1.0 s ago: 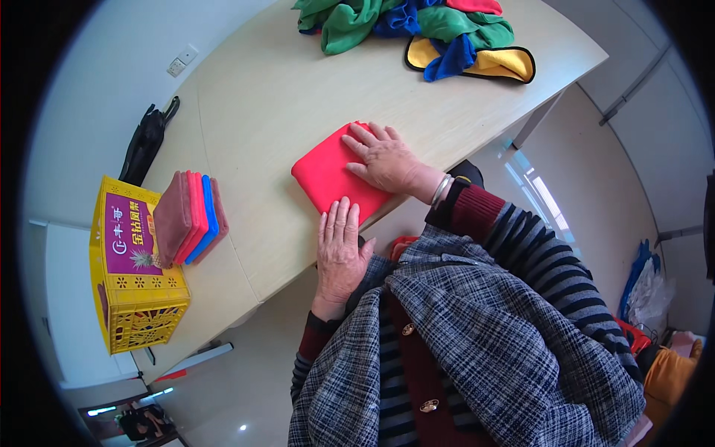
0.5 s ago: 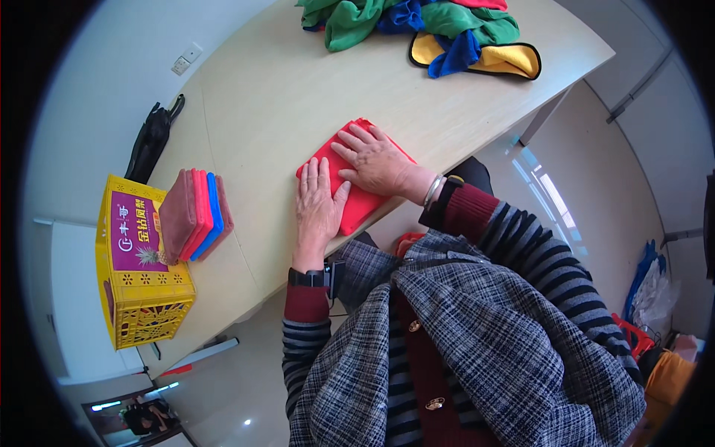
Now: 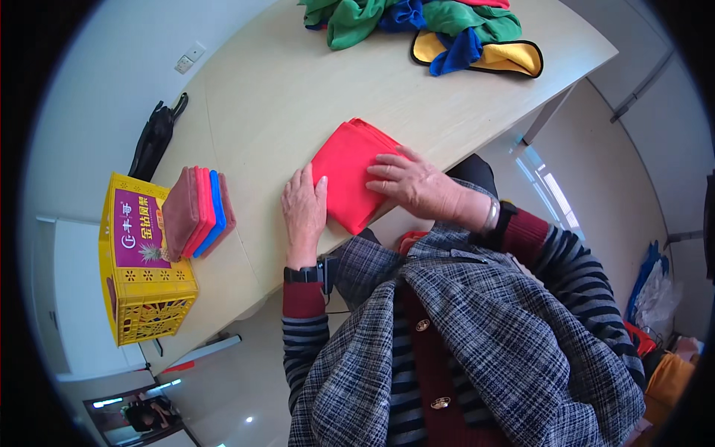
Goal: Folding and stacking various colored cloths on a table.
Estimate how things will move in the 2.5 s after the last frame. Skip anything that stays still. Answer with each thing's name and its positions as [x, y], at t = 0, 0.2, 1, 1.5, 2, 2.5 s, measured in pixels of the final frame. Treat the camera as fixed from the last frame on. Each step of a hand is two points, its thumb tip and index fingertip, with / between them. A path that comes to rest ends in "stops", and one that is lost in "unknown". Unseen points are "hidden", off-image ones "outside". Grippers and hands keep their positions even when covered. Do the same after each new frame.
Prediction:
left hand: [325, 181]/[307, 165] [328, 201]/[311, 191] [352, 180]/[333, 155] [345, 157]/[328, 134] [348, 175]/[329, 150] [338, 185]/[320, 164]
right hand: [390, 195]/[371, 183] [395, 151]/[377, 142] [354, 163]/[353, 128] [352, 163]/[347, 133] unknown

